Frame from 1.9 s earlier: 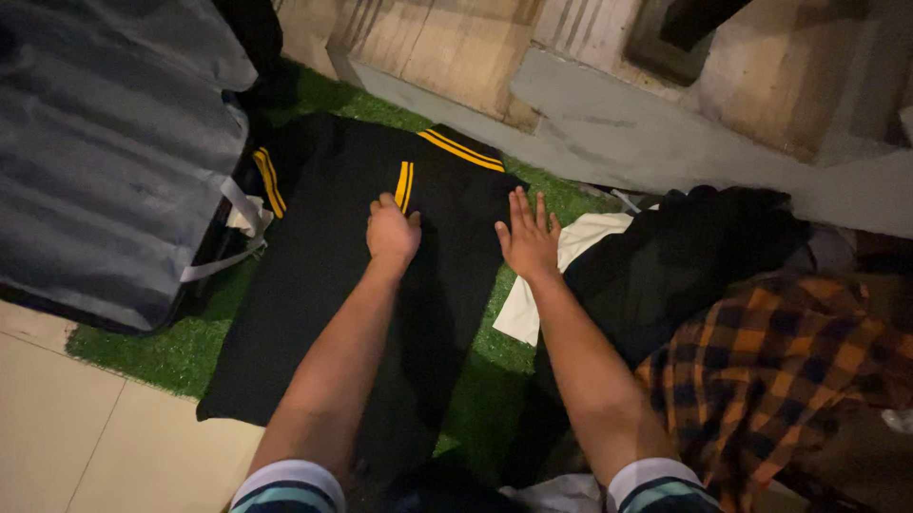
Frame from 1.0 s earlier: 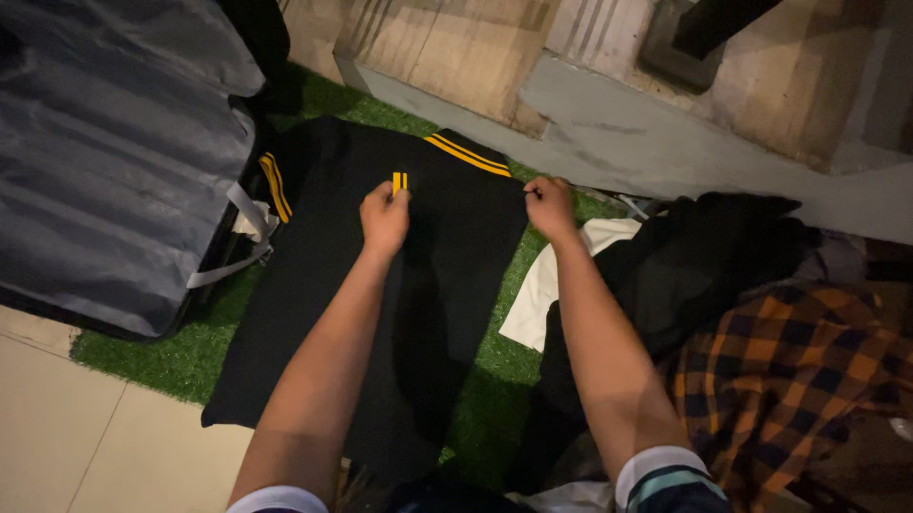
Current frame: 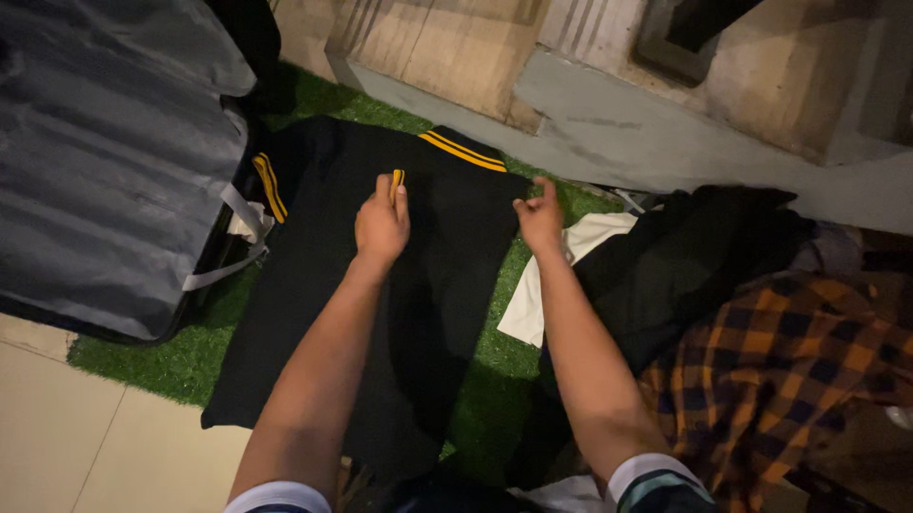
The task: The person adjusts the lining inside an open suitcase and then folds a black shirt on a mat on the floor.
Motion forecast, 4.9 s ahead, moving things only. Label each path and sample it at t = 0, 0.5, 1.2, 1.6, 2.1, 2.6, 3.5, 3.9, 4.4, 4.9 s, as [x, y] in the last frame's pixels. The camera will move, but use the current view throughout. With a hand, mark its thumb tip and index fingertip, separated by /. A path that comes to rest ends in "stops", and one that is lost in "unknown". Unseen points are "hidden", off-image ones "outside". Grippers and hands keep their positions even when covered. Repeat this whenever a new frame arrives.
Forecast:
left hand: [402, 188]/[395, 183] [399, 198]/[391, 191] [454, 320]/[452, 313] [453, 334]/[452, 318] [421, 281]/[413, 265] [477, 329]/[471, 312] [490, 324]/[484, 300] [476, 322]/[465, 276] [453, 397]/[453, 353] [449, 416]/[447, 371]
right hand: [516, 203]/[536, 181] [466, 260]/[491, 222] [505, 248]/[512, 217] [520, 212]/[524, 202] [523, 199]/[526, 186] [517, 200]/[522, 186] [520, 205]/[528, 194] [499, 230]/[527, 197] [469, 271]/[491, 234] [454, 379]/[472, 343]

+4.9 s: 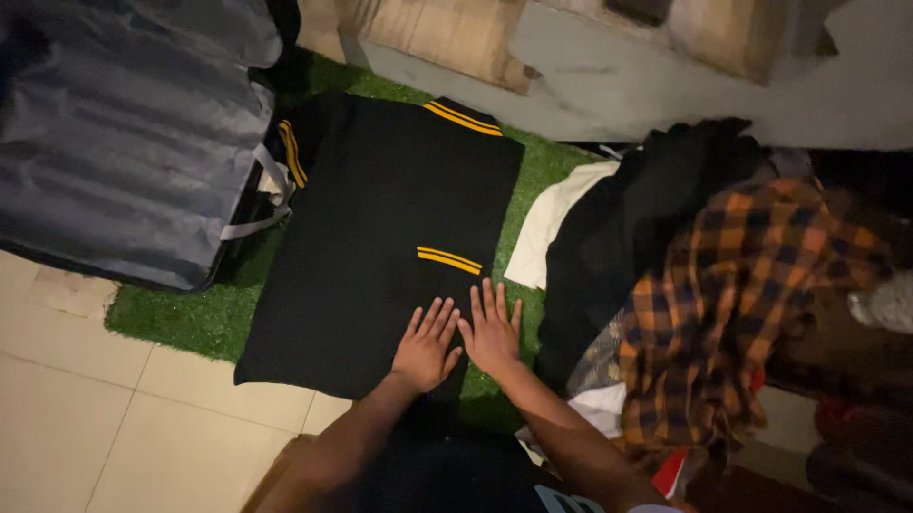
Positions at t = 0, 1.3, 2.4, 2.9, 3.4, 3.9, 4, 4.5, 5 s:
black polo shirt with yellow trim: [385, 249] [386, 261] [385, 255] [379, 257] [375, 261] [379, 259] [382, 258] [405, 257] [412, 260]
left hand: [460, 350]/[455, 310] [388, 426]/[405, 377] [475, 365]/[462, 353] [461, 354]/[455, 349] [456, 371]/[454, 367] [461, 379]/[460, 368] [466, 381]/[464, 370] [493, 378]/[484, 373] [498, 383]/[493, 374]
right hand: [461, 320]/[476, 287] [454, 434]/[463, 395] [507, 278]/[507, 276] [506, 192]/[518, 185] [499, 166]/[511, 174] [510, 164]/[525, 173] [516, 164]/[529, 168] [536, 163]/[549, 167] [542, 171]/[559, 179]

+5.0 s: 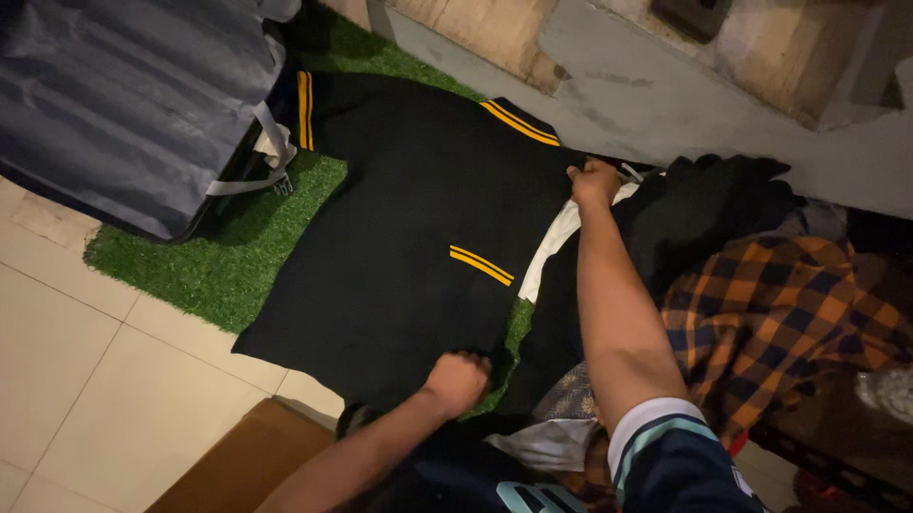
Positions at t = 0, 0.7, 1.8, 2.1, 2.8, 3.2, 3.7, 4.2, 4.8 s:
black polo shirt with yellow trim: [417, 239] [418, 251] [427, 245] [431, 240] [437, 258] [438, 254] [439, 252] [421, 251] [407, 242]
left hand: [482, 382]/[477, 371] [435, 376]/[420, 345] [421, 421]/[411, 406] [431, 410]/[421, 402] [439, 422]/[446, 406] [455, 404]/[457, 387] [458, 398]/[465, 367] [431, 376]/[436, 340] [308, 319]/[307, 291]
right hand: [569, 170]/[585, 182] [488, 255]/[501, 234] [462, 410]/[471, 412] [462, 410]/[474, 409] [459, 429]/[469, 409] [474, 417]/[474, 406] [481, 394]/[479, 386] [483, 354]/[485, 344] [385, 303]/[399, 286]

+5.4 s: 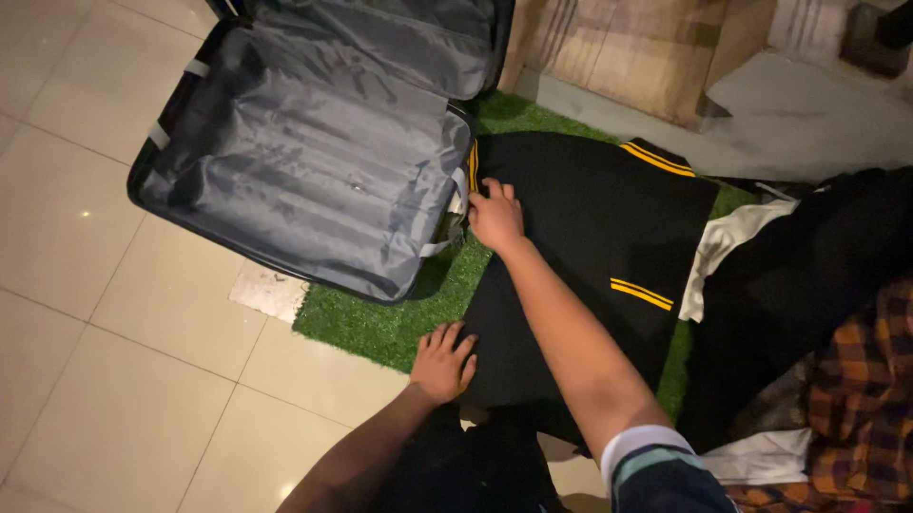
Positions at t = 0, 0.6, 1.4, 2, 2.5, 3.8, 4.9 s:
black polo shirt with yellow trim: [573, 285] [574, 275] [581, 284] [585, 292] [589, 296] [618, 312] [618, 314]
left hand: [473, 360]/[473, 335] [472, 361]/[473, 335] [476, 362]/[476, 337] [472, 352]/[455, 342] [486, 376]/[471, 370] [520, 427]/[497, 415] [499, 413]/[491, 411]
right hand: [472, 213]/[470, 199] [476, 197]/[486, 182] [568, 207]/[576, 204] [600, 199]/[602, 181] [638, 203]/[640, 186] [553, 448]/[556, 448] [531, 436]/[536, 450]

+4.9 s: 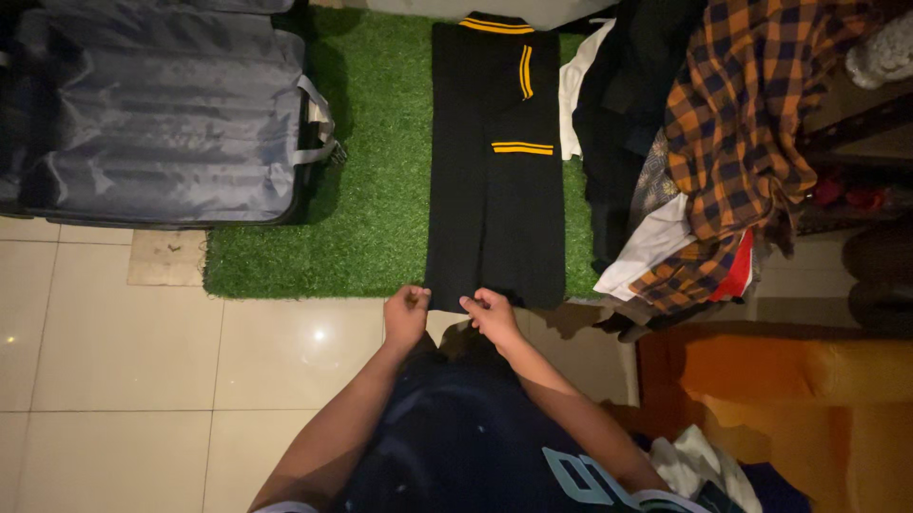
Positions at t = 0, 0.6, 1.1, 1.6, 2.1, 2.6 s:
left hand: [427, 290]/[423, 294] [434, 292]/[426, 299] [437, 295]/[427, 305] [439, 297]/[429, 285] [446, 306]/[442, 287] [458, 285]/[449, 279]
right hand: [463, 300]/[472, 310] [464, 303]/[471, 309] [468, 300]/[472, 300] [480, 301]/[487, 288] [470, 297]/[474, 277] [507, 257]/[512, 253]

